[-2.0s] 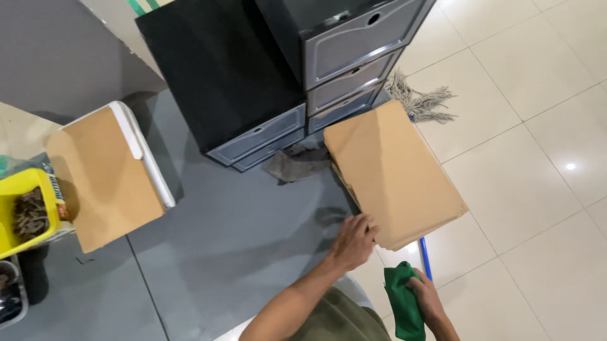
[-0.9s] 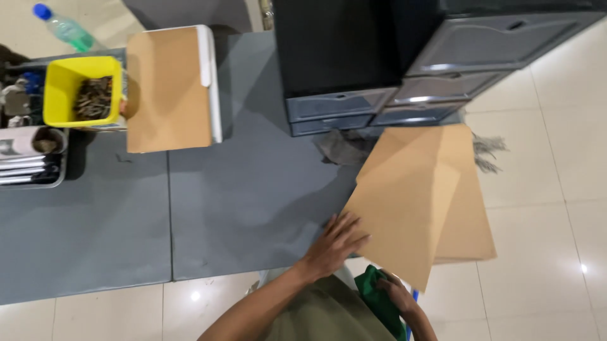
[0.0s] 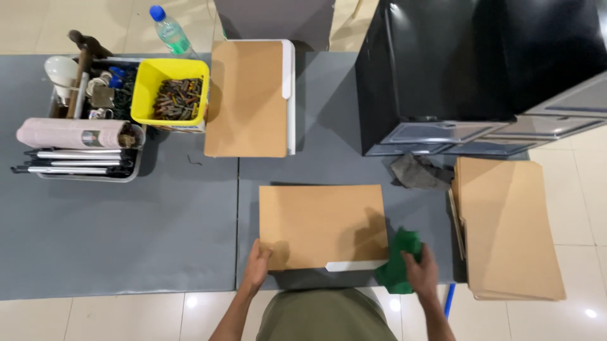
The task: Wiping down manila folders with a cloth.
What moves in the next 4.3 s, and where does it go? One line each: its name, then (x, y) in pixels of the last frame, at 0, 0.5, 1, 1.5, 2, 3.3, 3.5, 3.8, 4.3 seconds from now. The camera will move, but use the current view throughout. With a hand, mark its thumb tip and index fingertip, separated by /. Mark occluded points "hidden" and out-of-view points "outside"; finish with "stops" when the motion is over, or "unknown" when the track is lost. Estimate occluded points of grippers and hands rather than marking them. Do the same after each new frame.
green cloth: (399, 262) (370, 231) (299, 238) (371, 212) (273, 243) (262, 232) (262, 214) (279, 206) (368, 206)
left hand: (269, 248)/(272, 240) (268, 246)/(267, 238) (266, 246)/(265, 237) (270, 248)/(267, 238) (258, 244)/(267, 237) (247, 233)/(258, 239) (255, 235)/(264, 240) (260, 237)/(263, 243) (266, 248)/(262, 234)
right hand: (405, 252)/(413, 246) (364, 247)/(372, 229) (294, 255)/(295, 236) (359, 217)/(372, 212) (273, 258)/(273, 240) (260, 232)/(259, 219) (252, 221)/(252, 208) (268, 210)/(270, 197) (357, 210)/(364, 197)

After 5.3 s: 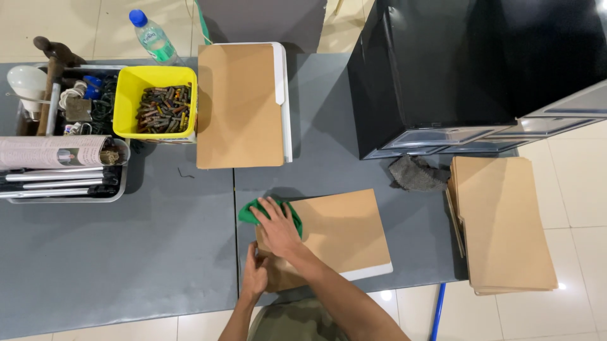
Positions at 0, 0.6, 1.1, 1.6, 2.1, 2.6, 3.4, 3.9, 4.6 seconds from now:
green cloth: (266, 216) (328, 204) (376, 210) (312, 218) (343, 238) (294, 215) (319, 212) (351, 244) (418, 244)
manila folder: (322, 239) (318, 240) (319, 241) (319, 240) (319, 232) (319, 232) (320, 232) (319, 229) (337, 236)
left hand: (265, 259)/(259, 242) (267, 259)/(260, 243) (268, 259)/(260, 243) (267, 256)/(264, 241) (254, 243)/(262, 238) (253, 240)/(262, 240) (254, 242)/(264, 241) (256, 241)/(264, 242) (284, 268)/(290, 255)
right hand: (263, 228)/(253, 207) (322, 211)/(320, 195) (369, 210)/(374, 201) (305, 225)/(306, 210) (342, 256)/(332, 239) (291, 233)/(282, 211) (309, 229)/(305, 207) (357, 266)/(352, 246) (422, 238)/(422, 230)

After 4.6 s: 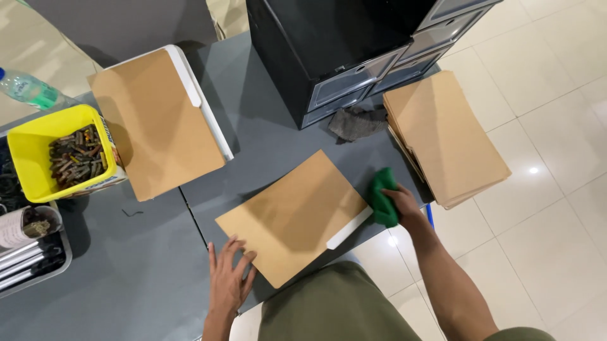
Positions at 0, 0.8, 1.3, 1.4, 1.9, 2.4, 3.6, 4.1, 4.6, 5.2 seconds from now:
green cloth: (383, 197) (340, 216) (287, 231) (315, 214) (363, 221) (357, 232) (353, 238) (402, 235) (455, 218) (457, 211)
manila folder: (294, 219) (289, 230) (304, 234) (301, 234) (169, 154) (167, 119) (168, 120) (160, 132) stops
left hand: (253, 268)/(253, 254) (243, 247)/(246, 238) (262, 262)/(261, 255) (260, 263)/(261, 255) (138, 246)/(139, 231) (194, 187)/(197, 155) (197, 183)/(193, 152) (255, 190)/(261, 179) (346, 201)/(346, 190) (387, 213)/(387, 202)
right hand: (384, 190)/(383, 182) (334, 213)/(342, 201) (285, 228)/(282, 214) (313, 207)/(312, 194) (361, 213)/(367, 200) (355, 223)/(361, 209) (351, 226)/(353, 214) (415, 205)/(409, 206) (462, 191)/(486, 178) (460, 184)/(473, 183)

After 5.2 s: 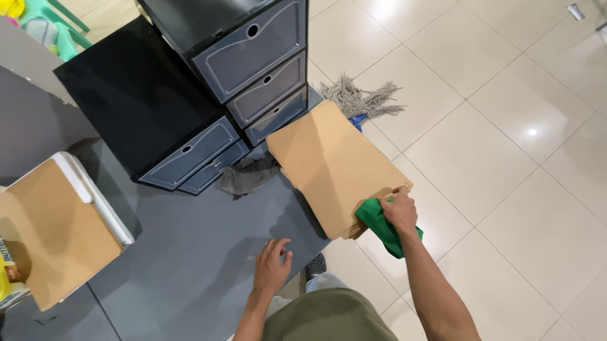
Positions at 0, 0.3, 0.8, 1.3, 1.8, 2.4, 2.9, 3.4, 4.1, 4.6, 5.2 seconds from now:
green cloth: (384, 227) (384, 235) (414, 248) (425, 227) (403, 222) (258, 270) (253, 265) (170, 309) (207, 253) (222, 251) (222, 247)
manila folder: (337, 169) (337, 169) (334, 164) (317, 170) (237, 237) (197, 275) (176, 285) (192, 277) (171, 286) (182, 285) (181, 287)
left hand: (289, 254)/(288, 241) (322, 250)/(319, 230) (341, 233)/(345, 215) (328, 238)/(335, 225) (195, 295)/(194, 284) (184, 325)/(177, 316) (182, 328)/(177, 319) (177, 320)/(187, 314) (171, 324)/(178, 316) (172, 323)/(174, 312) (171, 321)/(167, 309)
right hand: (378, 198)/(396, 192) (377, 205)/(385, 196) (422, 214)/(414, 214) (444, 206)/(434, 202) (417, 184)/(396, 178) (252, 263)/(250, 246) (255, 260)/(238, 244) (167, 318)/(150, 305) (207, 254)/(184, 244) (214, 254)/(211, 231) (219, 253)/(213, 233)

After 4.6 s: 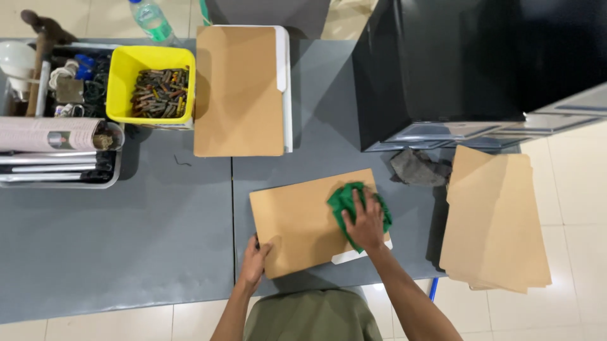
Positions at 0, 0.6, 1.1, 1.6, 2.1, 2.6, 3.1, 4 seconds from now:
green cloth: (358, 213) (343, 205) (304, 223) (332, 204) (302, 243) (360, 215) (286, 240) (357, 217)
left hand: (269, 243)/(268, 233) (266, 240)/(261, 226) (265, 241)/(258, 226) (266, 241)/(263, 226) (246, 227)/(256, 222) (258, 231)/(265, 231) (249, 231)/(254, 227) (266, 232)/(272, 226)
right hand: (346, 210)/(358, 190) (336, 208)/(342, 187) (300, 233)/(291, 213) (325, 209)/(329, 190) (303, 255)/(292, 234) (353, 220)/(360, 200) (287, 250)/(278, 229) (348, 222)/(355, 205)

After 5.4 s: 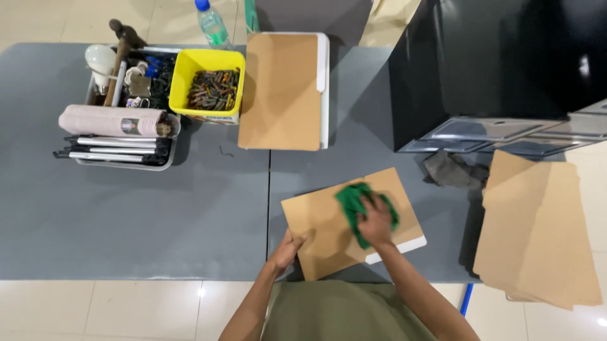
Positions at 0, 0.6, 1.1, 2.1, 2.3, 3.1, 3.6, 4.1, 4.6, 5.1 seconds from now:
green cloth: (365, 211) (368, 202) (424, 233) (432, 258) (431, 257) (417, 255) (467, 271) (510, 293) (544, 302) (553, 300)
manila folder: (353, 223) (349, 229) (337, 199) (298, 93) (293, 95) (280, 91) (287, 88) stops
manila folder: (531, 228) (531, 228) (531, 228) (531, 228) (531, 228) (531, 228) (531, 228) (525, 211) (516, 212) (510, 214)
left hand: (305, 235)/(303, 224) (290, 248)/(293, 231) (281, 236)/(280, 226) (297, 151)/(301, 148) (291, 151)/(295, 149) (269, 143)/(276, 148) (347, 199)/(347, 196) (473, 281)/(494, 253) (463, 256)/(481, 246) (454, 249)/(470, 240)
right hand: (360, 214)/(363, 196) (371, 210)/(366, 189) (428, 228)/(419, 219) (444, 255)/(438, 245) (442, 254)/(436, 245) (426, 256)/(423, 245) (484, 268)/(468, 257) (528, 286)/(511, 274) (563, 294)/(551, 280) (570, 290)/(555, 278)

